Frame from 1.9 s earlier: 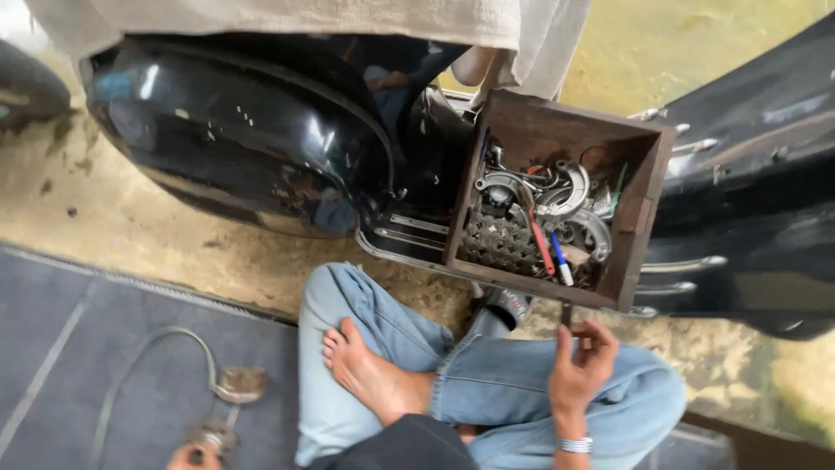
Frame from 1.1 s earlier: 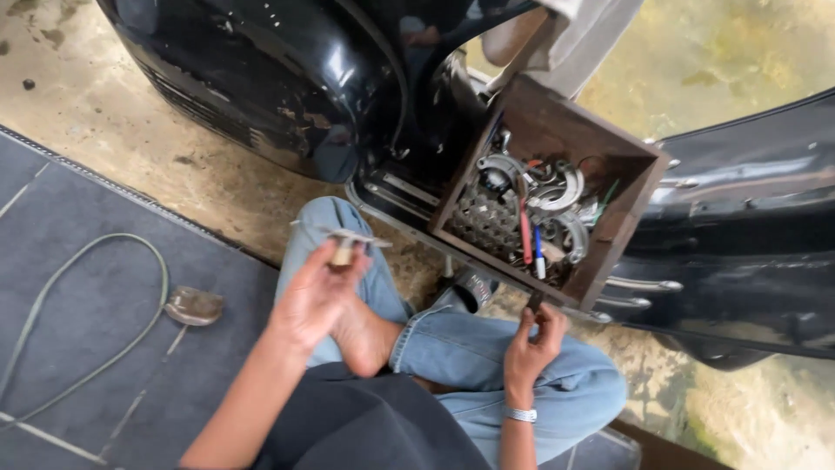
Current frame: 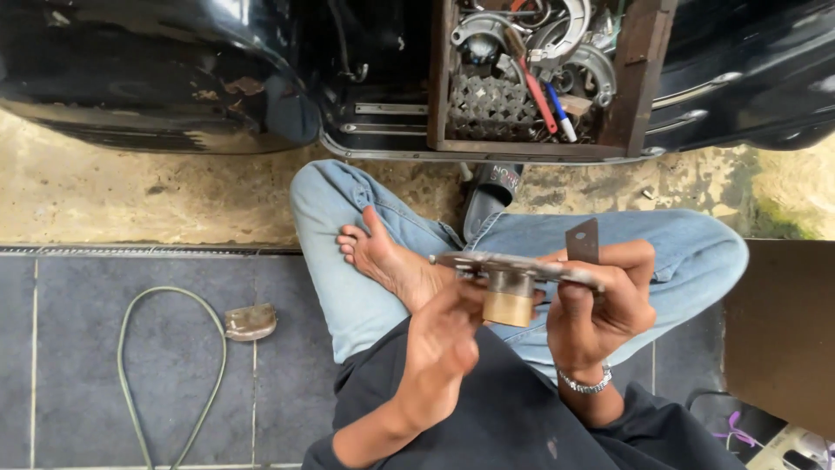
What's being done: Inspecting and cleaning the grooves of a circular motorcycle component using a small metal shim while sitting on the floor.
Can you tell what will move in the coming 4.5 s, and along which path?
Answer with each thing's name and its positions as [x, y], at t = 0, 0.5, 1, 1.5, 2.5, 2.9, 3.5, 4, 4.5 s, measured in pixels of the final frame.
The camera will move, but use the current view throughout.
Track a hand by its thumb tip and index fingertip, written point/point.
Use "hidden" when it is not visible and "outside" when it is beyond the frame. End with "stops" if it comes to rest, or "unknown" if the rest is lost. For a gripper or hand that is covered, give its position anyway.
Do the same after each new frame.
round perforated metal clutch plate with brass hub: [511, 274] [499, 283] [479, 303] [482, 311] [459, 300] [472, 318] [474, 320] [466, 322] [467, 321]
small flat metal shim: [582, 245] hidden hidden hidden [578, 329] [555, 337] [539, 334] [534, 339] [533, 333]
left hand: [469, 336]/[491, 289] [525, 379]/[458, 244] [514, 363]/[481, 284] [515, 373]/[487, 288] [500, 371]/[461, 278] [508, 404]/[462, 294] [518, 400]/[491, 315] [508, 379]/[486, 296] [506, 367]/[490, 312]
right hand: [570, 277]/[556, 270] [544, 277]/[526, 274] [530, 306]/[517, 310] [529, 319]/[520, 314] [577, 350]/[569, 323] [570, 350]/[556, 333] [574, 364]/[561, 343] [561, 360]/[552, 341] [550, 345]/[547, 332]

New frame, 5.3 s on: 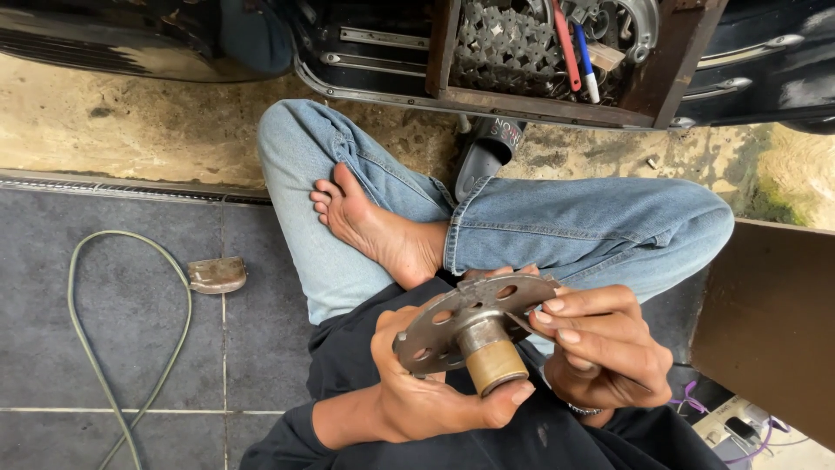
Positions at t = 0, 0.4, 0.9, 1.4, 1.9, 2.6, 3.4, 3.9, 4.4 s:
round perforated metal clutch plate with brass hub: [479, 328] [480, 327] [475, 318] [476, 317] [463, 330] [489, 343] [487, 326] stops
small flat metal shim: [540, 334] [528, 335] [520, 314] [519, 306] [516, 320] [562, 349] [550, 346] stops
left hand: [521, 388]/[500, 320] [523, 384]/[507, 315] [524, 381]/[505, 294] [523, 370]/[518, 282] [511, 386]/[503, 287] [544, 416]/[529, 292] [529, 399]/[487, 304] [531, 403]/[503, 313] [527, 404]/[487, 308]
right hand: [574, 358]/[566, 338] [560, 360]/[555, 338] [563, 347]/[555, 338] [541, 317]/[546, 317] [547, 334]/[544, 327] [584, 365]/[599, 362] [543, 356]/[583, 363] [546, 368]/[586, 367] [559, 379]/[595, 379]

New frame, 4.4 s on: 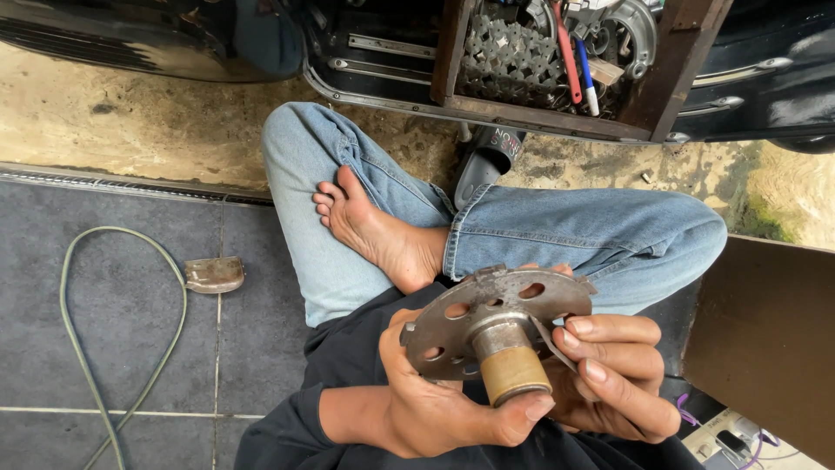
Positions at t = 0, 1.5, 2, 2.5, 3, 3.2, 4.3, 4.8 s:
small flat metal shim: [556, 351] [552, 351] [548, 351] [545, 354] [546, 355] [548, 357] [546, 354] [538, 351]
left hand: [536, 403]/[496, 309] [529, 394]/[507, 324] [526, 398]/[501, 328] [539, 398]/[520, 302] [532, 404]/[505, 333] [532, 403]/[487, 315] [543, 400]/[516, 333] [540, 388]/[513, 334]
right hand: [564, 381]/[600, 381] [535, 351]/[588, 367] [534, 357]/[585, 365] [533, 372]/[580, 367] [542, 383]/[588, 378] [538, 381]/[583, 385] [543, 384]/[580, 368] [541, 384]/[560, 358]

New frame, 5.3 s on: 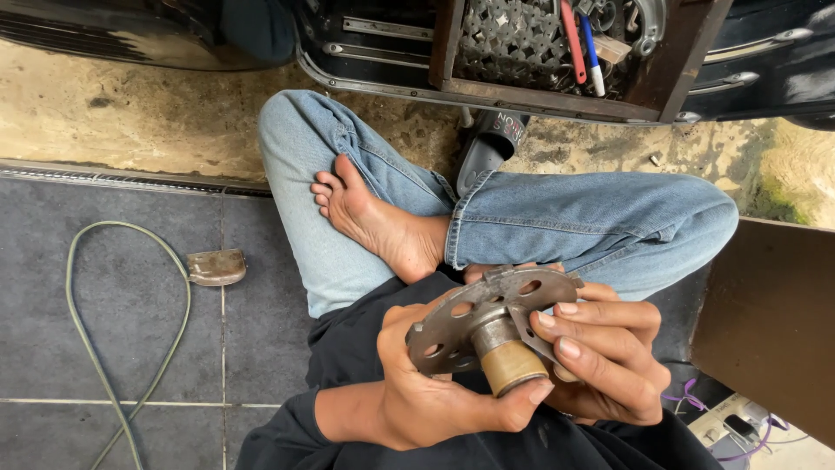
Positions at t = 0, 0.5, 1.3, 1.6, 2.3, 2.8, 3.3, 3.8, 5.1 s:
round perforated metal clutch plate with brass hub: [491, 324] [494, 324] [504, 341] [496, 318] [491, 313] [481, 319] [471, 312] [470, 317] [457, 298]
small flat metal shim: [538, 341] [547, 342] [630, 372] [575, 310] [545, 294] [541, 279] [521, 273] [513, 281] [506, 297]
left hand: [537, 385]/[507, 326] [536, 391]/[510, 332] [552, 423]/[527, 294] [545, 395]/[522, 302] [535, 385]/[501, 306] [529, 383]/[501, 310] [513, 371]/[452, 302] [513, 373]/[474, 313] [501, 355]/[468, 299]
right hand: [550, 371]/[569, 351] [546, 361]/[586, 352] [636, 399]/[653, 372] [595, 326]/[617, 320] [524, 309]/[575, 276] [552, 286]/[561, 271] [533, 275]/[531, 263] [528, 282]/[529, 270] [519, 297]/[531, 287]

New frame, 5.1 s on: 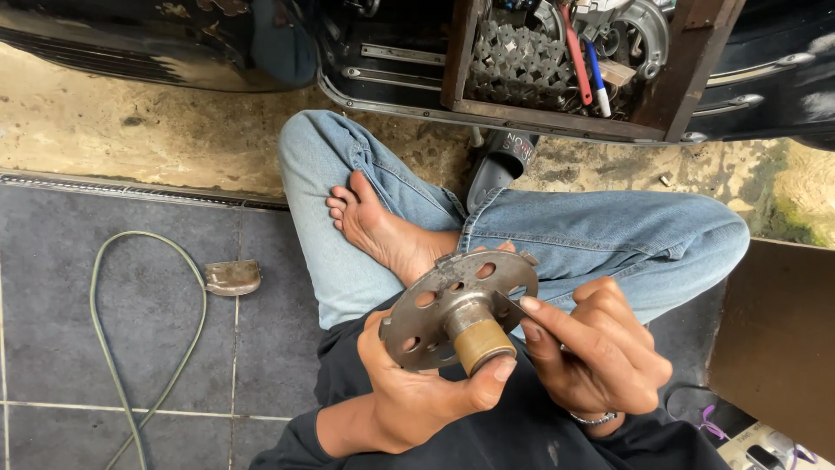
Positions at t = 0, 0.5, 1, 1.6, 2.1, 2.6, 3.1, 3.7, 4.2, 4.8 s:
round perforated metal clutch plate with brass hub: [462, 311] [471, 317] [467, 317] [476, 320] [470, 314] [467, 301] [468, 303] [469, 309] [482, 318] [498, 350]
small flat metal shim: [510, 312] [514, 314] [513, 320] [515, 315] [511, 305] [516, 293] [515, 295] [515, 306] [523, 325] [541, 346]
left hand: [504, 366]/[473, 312] [512, 369]/[486, 325] [509, 367]/[482, 321] [519, 373]/[494, 313] [517, 365]/[488, 316] [506, 347]/[474, 304] [507, 352]/[470, 303] [504, 357]/[473, 314] [521, 381]/[502, 305] [541, 408]/[537, 307]
right hand: [523, 312]/[535, 302] [525, 321]/[537, 313] [529, 324]/[540, 315] [524, 325]/[537, 316] [523, 316]/[534, 308] [525, 307]/[533, 294] [526, 307]/[537, 295] [525, 313]/[535, 301] [540, 337]/[541, 324] [545, 359]/[558, 344]

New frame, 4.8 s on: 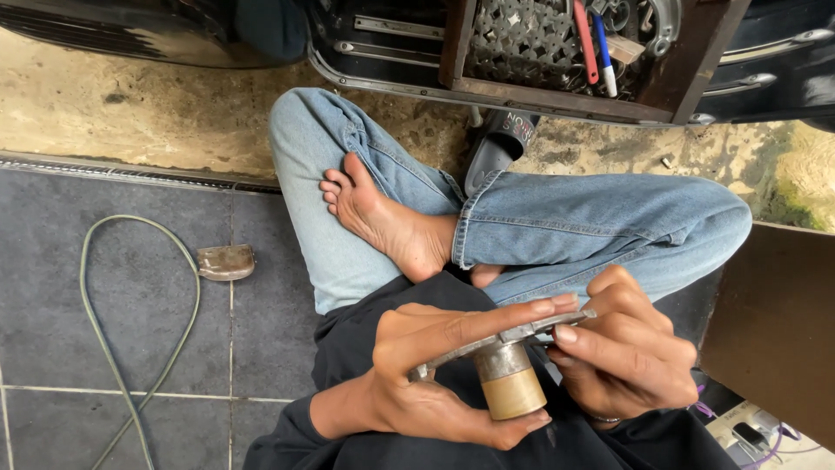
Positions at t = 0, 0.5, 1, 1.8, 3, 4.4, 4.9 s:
round perforated metal clutch plate with brass hub: [500, 349] [492, 341] [495, 344] [491, 338] [487, 330] [503, 345] [506, 354]
small flat metal shim: [543, 339] [534, 333] [548, 344] [534, 325] [522, 326] [547, 369] [534, 367]
left hand: [543, 407]/[542, 305] [537, 400]/[532, 294] [538, 403]/[535, 298] [537, 398]/[525, 286] [536, 379]/[524, 276] [538, 415]/[540, 303] [539, 420]/[550, 316]
right hand: [546, 352]/[560, 338] [526, 345]/[548, 322] [552, 334]/[584, 340] [548, 302]/[553, 321] [551, 319]/[542, 332] [572, 389]/[565, 380] [544, 370]/[556, 363]

